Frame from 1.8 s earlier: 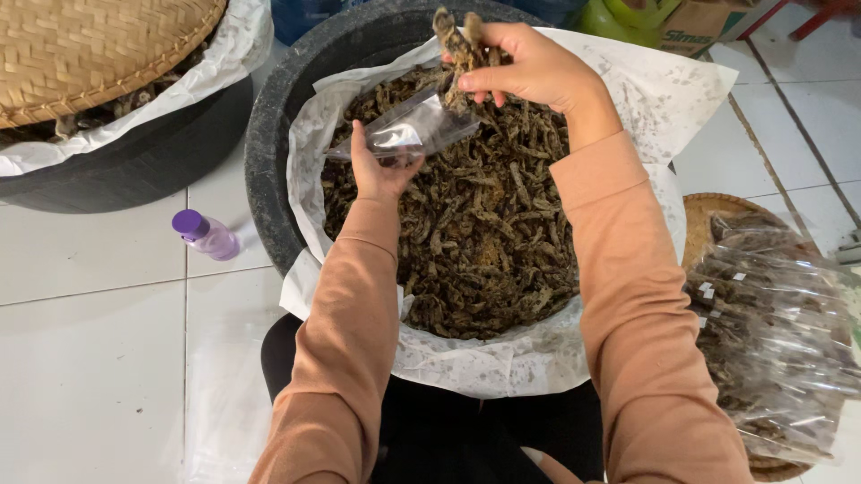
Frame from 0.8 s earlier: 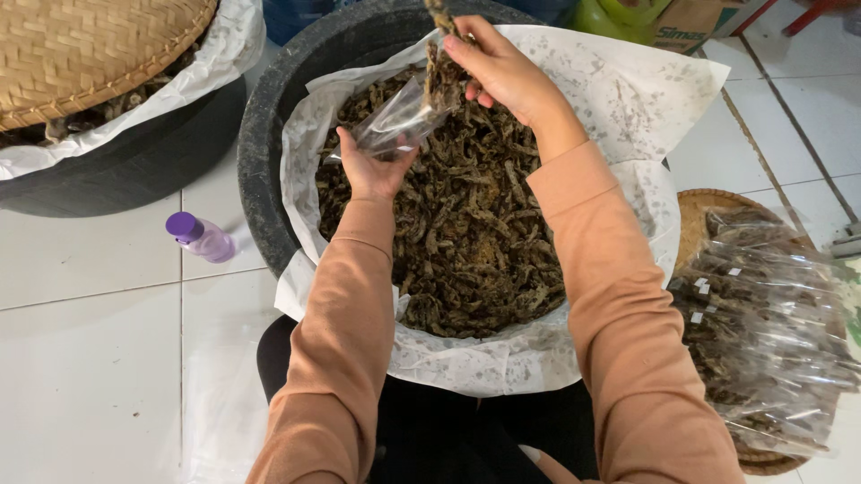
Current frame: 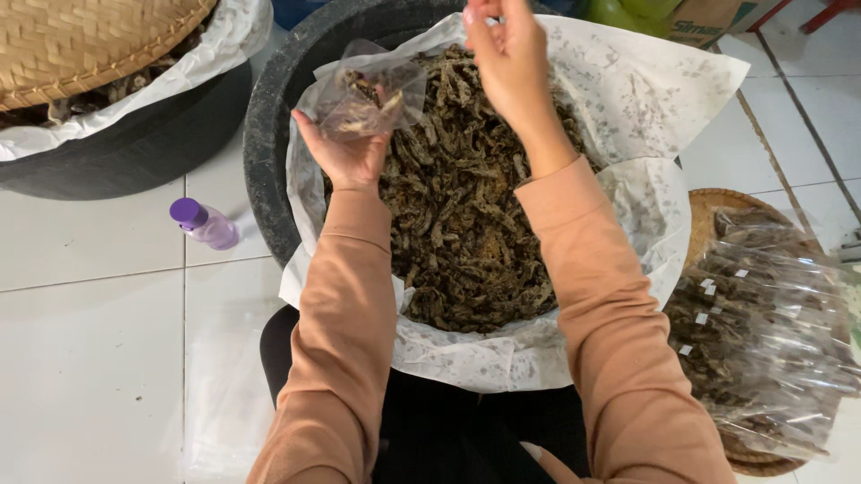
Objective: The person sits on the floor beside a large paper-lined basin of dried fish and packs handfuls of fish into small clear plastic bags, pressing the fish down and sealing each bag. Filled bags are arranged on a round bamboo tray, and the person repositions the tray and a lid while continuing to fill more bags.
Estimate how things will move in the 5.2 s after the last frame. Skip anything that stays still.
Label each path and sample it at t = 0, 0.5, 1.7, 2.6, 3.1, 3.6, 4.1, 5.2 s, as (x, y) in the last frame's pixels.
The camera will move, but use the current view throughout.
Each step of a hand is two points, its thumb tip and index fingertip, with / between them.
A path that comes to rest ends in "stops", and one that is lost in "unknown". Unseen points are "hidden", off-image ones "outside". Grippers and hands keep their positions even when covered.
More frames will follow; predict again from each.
small clear plastic bag: (369, 100) (362, 104) (393, 98) (397, 108) (388, 125) (378, 110) (370, 109) (474, 118)
handful of dried fish: hidden (410, 132) (426, 93) hidden hidden hidden hidden hidden
left hand: (297, 118)/(344, 86) (295, 121)/(330, 95) (316, 138)/(362, 95) (354, 101)/(378, 83) (328, 129)/(348, 116) (329, 106)/(352, 85) (327, 111)/(348, 95) (436, 113)/(464, 108)
right hand: (451, 26)/(456, 13) (410, 175)/(390, 141) (417, 90)/(425, 69) (431, 133)/(430, 128) (417, 192)/(407, 160) (478, 134)/(483, 125) (431, 116)/(424, 96) (531, 139)/(516, 116)

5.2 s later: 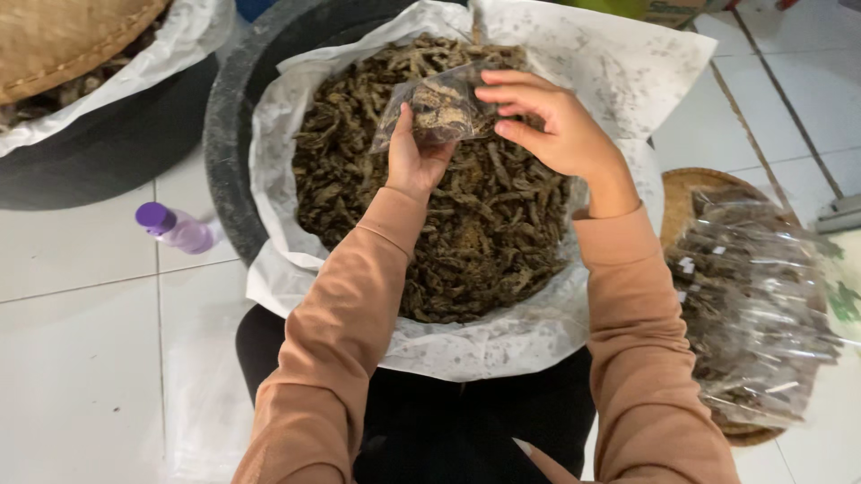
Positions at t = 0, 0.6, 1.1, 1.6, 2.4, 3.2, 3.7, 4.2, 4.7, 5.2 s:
small clear plastic bag: (444, 108) (765, 222) (737, 246) (733, 244) hidden hidden hidden hidden hidden hidden
small clear plastic bag: hidden hidden hidden hidden (158, 299) (483, 139) (465, 162) (408, 119) (416, 104) (418, 145)
left hand: (407, 104)/(435, 98) (760, 201)/(766, 209) (738, 277)/(727, 279) (339, 435)/(345, 432) (150, 322)/(155, 317) (477, 155)/(478, 134) (430, 123)/(425, 159) (404, 125)/(387, 116) (437, 150)/(405, 96) (389, 107)/(388, 83)
right hand: (499, 125)/(481, 103) (833, 223)/(810, 202) (705, 241)/(709, 226) (770, 247)/(766, 239) (440, 121)/(440, 97) (530, 90)/(534, 77) (512, 109)/(529, 82) (436, 168)/(413, 138) (458, 160)/(434, 112) (405, 166)/(398, 115)

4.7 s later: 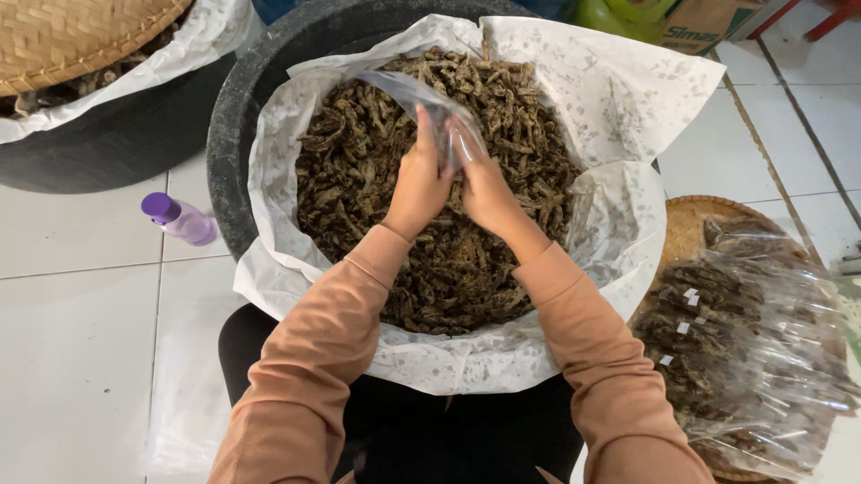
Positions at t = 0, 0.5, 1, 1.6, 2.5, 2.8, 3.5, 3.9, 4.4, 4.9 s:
small clear plastic bag: (428, 113) (426, 153) (370, 119) (398, 126) (403, 124) (400, 128) (402, 123) (391, 130) (393, 140) (395, 146)
handful of dried fish: hidden hidden hidden (505, 125) (459, 67) (419, 103) (392, 133) (380, 137) hidden hidden
handful of dried fish: hidden hidden hidden hidden hidden hidden hidden hidden (503, 113) (433, 107)
left hand: (446, 160)/(418, 105) (397, 113)/(402, 92) (287, 107)/(306, 123) (329, 121)/(366, 133) (334, 141)/(373, 132) (335, 138)/(379, 120) (336, 135)/(393, 124) (306, 125)/(360, 120) (316, 142)/(360, 136) (344, 145)/(382, 138)
right hand: (467, 171)/(445, 122) (411, 173)/(407, 122) (394, 184)/(421, 130) (495, 138)/(503, 117) (464, 70)/(478, 47) (428, 121)/(422, 76) (439, 132)/(451, 110) (420, 261)/(401, 198) (473, 128)/(493, 99) (430, 144)/(421, 82)

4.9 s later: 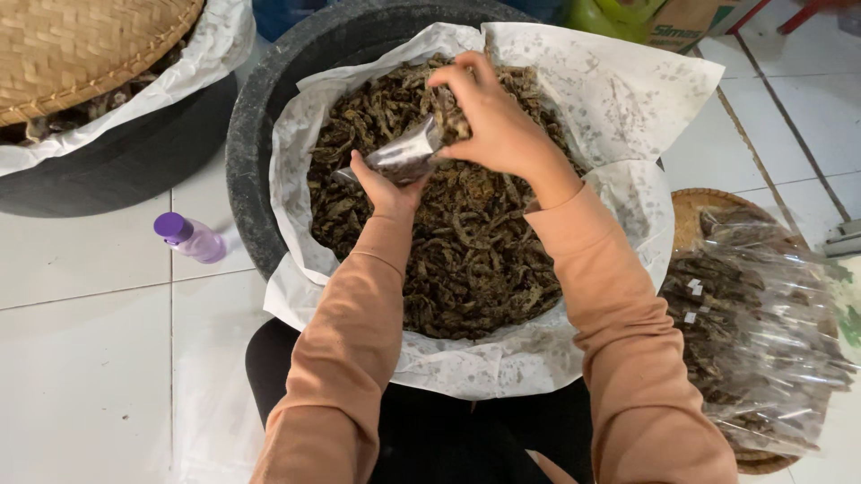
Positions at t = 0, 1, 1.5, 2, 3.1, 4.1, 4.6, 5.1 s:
small clear plastic bag: (401, 153) (344, 121) (364, 136) (386, 141) (392, 138) (432, 117) (690, 172) (765, 258)
handful of dried fish: hidden hidden hidden (500, 127) (418, 130) hidden hidden hidden
left hand: (352, 154)/(387, 145) (302, 137)/(333, 107) (307, 128)/(335, 104) (338, 132)/(357, 117) (341, 130)/(362, 110) (426, 124)/(448, 114) (626, 149)/(625, 165) (442, 206)/(429, 168)
right hand: (447, 152)/(439, 92) (367, 285)/(341, 238) (443, 315)/(409, 301) (480, 152)/(496, 138) (440, 145)/(435, 129) (478, 167)/(472, 114) (710, 219)/(739, 162) (719, 253)/(734, 231)

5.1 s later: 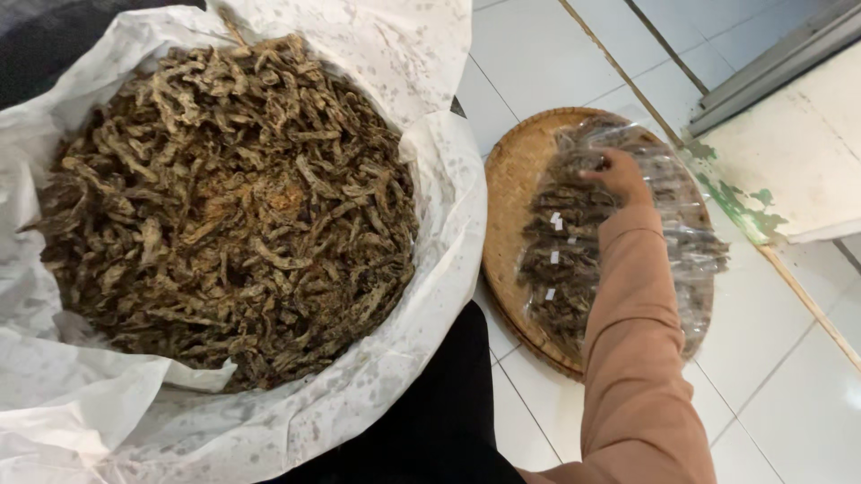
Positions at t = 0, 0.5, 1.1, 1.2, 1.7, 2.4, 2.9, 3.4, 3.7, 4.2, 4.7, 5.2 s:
small clear plastic bag: (619, 164) (598, 155) hidden hidden hidden hidden hidden hidden hidden hidden hidden hidden
small clear plastic bag: hidden hidden outside outside (274, 143) (197, 169) (145, 144) (249, 224) (83, 187) (155, 173) (200, 171) (208, 186)
handful of dried fish: hidden hidden hidden hidden hidden hidden hidden hidden hidden (193, 77) (229, 69) (224, 132)
left hand: (74, 283)/(23, 241) (60, 460)/(45, 468) outside outside (214, 159)/(211, 130) (165, 153)/(174, 162) (241, 182)/(183, 135) (198, 170)/(183, 144) outside (80, 214)/(119, 189) (128, 204)/(163, 180) (139, 206)/(178, 181)
right hand: (575, 172)/(584, 145) (628, 103)/(630, 87) (263, 137)/(244, 109) (203, 147)/(189, 102) (331, 81)/(334, 69) (238, 158)/(224, 160) (246, 185)/(198, 146) (226, 220)/(197, 157) (173, 177)/(139, 162) (185, 113)/(174, 50) (248, 90)/(238, 52) (256, 146)/(214, 106)

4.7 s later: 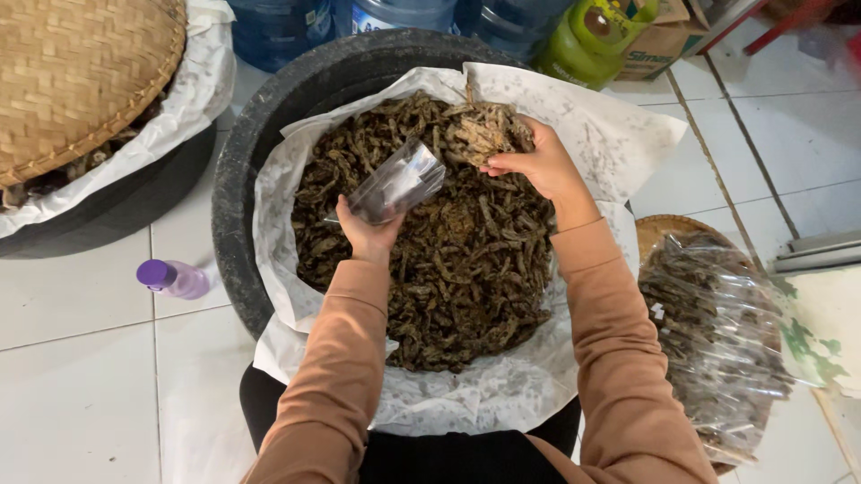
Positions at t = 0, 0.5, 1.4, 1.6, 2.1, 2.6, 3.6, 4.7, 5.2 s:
small clear plastic bag: (396, 184) (398, 198) (401, 183) (400, 193) (412, 181) (395, 180) (367, 183) (377, 183) (374, 185)
handful of dried fish: (484, 134) (459, 176) (442, 136) (432, 155) (473, 116) (455, 170) (357, 195) stops
handful of dried fish: hidden hidden hidden hidden hidden hidden hidden (476, 158) (422, 159)
left hand: (339, 194)/(363, 182) (349, 199)/(376, 186) (357, 194)/(383, 178) (354, 196)/(380, 180) (356, 196)/(383, 181) (327, 190)/(363, 174) (317, 175)/(339, 160) (323, 194)/(343, 176) (329, 190)/(347, 170)
right hand: (496, 155)/(492, 124) (481, 194)/(458, 154) (437, 158)/(445, 115) (429, 190)/(428, 136) (447, 138)/(470, 112) (458, 183)/(468, 156) (415, 209)/(396, 211) (473, 168)/(477, 127) (410, 160)/(423, 131)

